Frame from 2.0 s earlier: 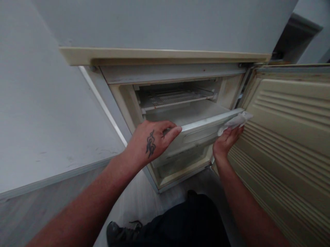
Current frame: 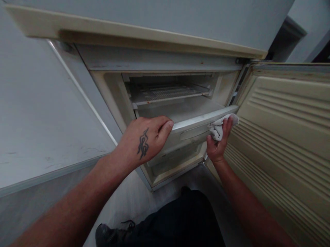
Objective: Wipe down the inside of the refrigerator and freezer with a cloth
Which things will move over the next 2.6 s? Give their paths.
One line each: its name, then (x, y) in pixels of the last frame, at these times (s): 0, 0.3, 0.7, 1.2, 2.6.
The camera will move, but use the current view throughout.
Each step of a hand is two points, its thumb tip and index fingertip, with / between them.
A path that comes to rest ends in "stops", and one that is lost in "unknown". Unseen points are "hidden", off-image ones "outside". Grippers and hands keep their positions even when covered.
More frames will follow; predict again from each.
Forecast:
white cloth: (222, 126) (209, 131) (191, 140) (228, 123) (151, 154)
translucent upper freezer drawer: (192, 132) (191, 131) (193, 127) (192, 131) (191, 118)
left hand: (174, 124)/(170, 128) (174, 124)/(170, 129) (173, 125)/(169, 129) (179, 130)/(172, 126) (162, 127)/(168, 110)
right hand: (209, 136)/(225, 118) (196, 140)/(213, 124) (179, 153)/(188, 136) (218, 131)/(229, 122) (152, 165)/(150, 154)

